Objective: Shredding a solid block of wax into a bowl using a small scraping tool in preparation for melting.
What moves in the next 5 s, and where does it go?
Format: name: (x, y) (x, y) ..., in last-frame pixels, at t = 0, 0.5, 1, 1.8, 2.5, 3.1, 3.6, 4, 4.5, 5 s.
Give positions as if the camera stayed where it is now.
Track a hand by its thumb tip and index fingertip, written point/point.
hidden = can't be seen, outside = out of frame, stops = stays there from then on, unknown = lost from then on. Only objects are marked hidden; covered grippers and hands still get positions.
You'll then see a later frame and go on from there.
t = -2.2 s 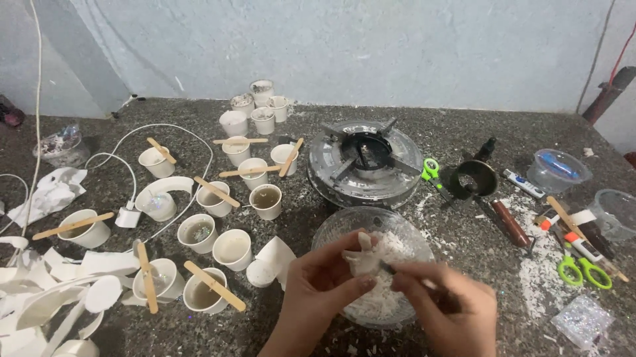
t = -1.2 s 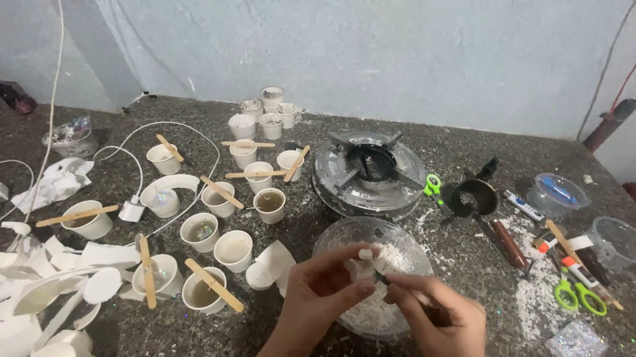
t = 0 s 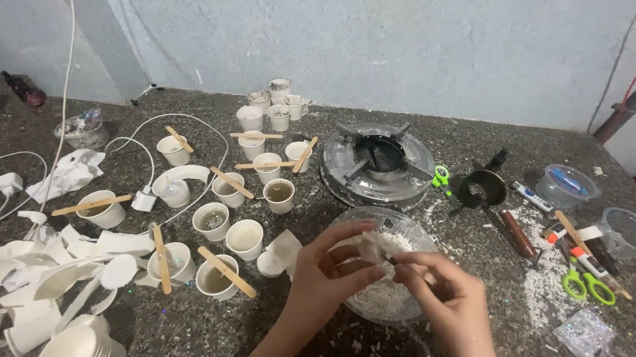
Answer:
small white wax piece: (371, 250) (370, 247) (376, 252) (376, 264) (374, 266) (375, 266) (373, 265) (372, 262) (372, 267) (369, 266)
small dark scraping tool: (408, 269) (412, 276) (419, 272) (420, 279) (422, 277) (432, 266) (418, 270) (435, 261) (438, 259) (411, 277)
left hand: (383, 273)/(375, 230) (372, 263)/(370, 227) (374, 267)/(375, 232) (385, 291)/(382, 248) (384, 290)/(382, 248) (384, 294)/(383, 251) (381, 287)/(381, 250) (377, 284)/(379, 245) (379, 291)/(381, 250) (377, 289)/(380, 249)
right hand: (399, 271)/(394, 261) (400, 278)/(394, 268) (412, 274)/(405, 263) (410, 279)/(402, 265) (412, 277)/(400, 269) (428, 269)/(418, 257) (406, 269)/(404, 263) (426, 265)/(418, 255) (425, 260)/(420, 246) (398, 276)/(396, 269)

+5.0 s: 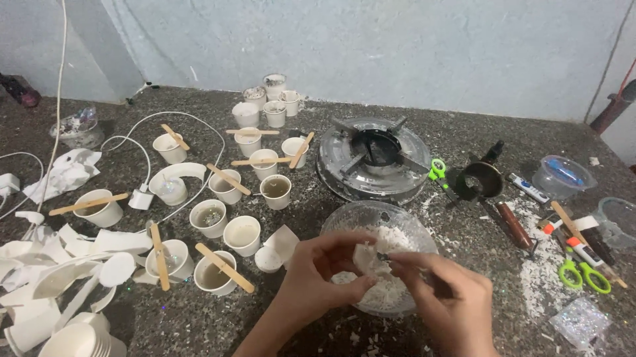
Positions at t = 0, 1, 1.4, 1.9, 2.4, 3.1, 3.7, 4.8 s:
small dark scraping tool: (409, 269) (415, 266) (404, 272) (400, 275) (400, 269) (403, 255) (404, 272) (406, 271)
right hand: (396, 268)/(394, 262) (401, 267)/(401, 261) (395, 276)/(390, 268) (387, 274)/(389, 269) (389, 273)/(388, 263) (415, 255)/(398, 259) (396, 268)/(386, 264) (393, 265)/(385, 281)

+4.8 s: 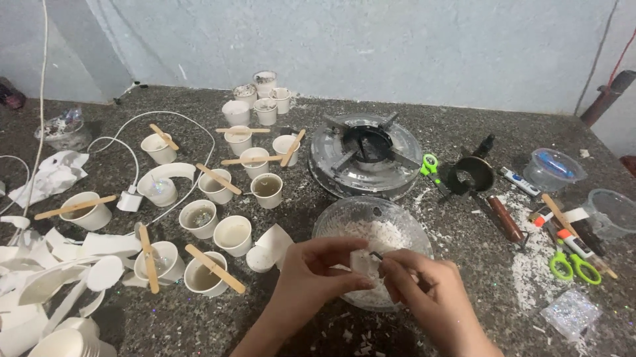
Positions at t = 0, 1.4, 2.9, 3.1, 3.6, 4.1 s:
small dark scraping tool: (396, 268) (401, 250) (396, 267) (393, 267) (394, 252) (390, 261)
right hand: (383, 262)/(376, 278) (411, 252)/(399, 258) (388, 269)/(375, 266) (383, 266)/(381, 285) (401, 257)/(394, 258) (388, 265)/(384, 276)

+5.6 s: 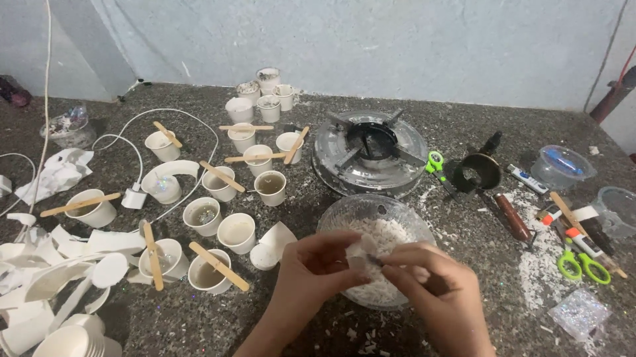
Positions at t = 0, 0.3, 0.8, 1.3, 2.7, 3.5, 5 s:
small dark scraping tool: (389, 267) (394, 257) (397, 256) (393, 266) (392, 269) (398, 255) (394, 278)
left hand: (369, 279)/(363, 239) (363, 271)/(359, 228) (377, 281)/(377, 243) (375, 275)/(374, 236) (370, 279)/(366, 247) (364, 252)/(360, 225) (359, 259)/(353, 243)
right hand: (384, 273)/(380, 262) (399, 260)/(390, 259) (400, 256)/(394, 262) (392, 268)/(383, 278) (388, 271)/(381, 277) (397, 258)/(393, 255) (385, 284)/(383, 279)

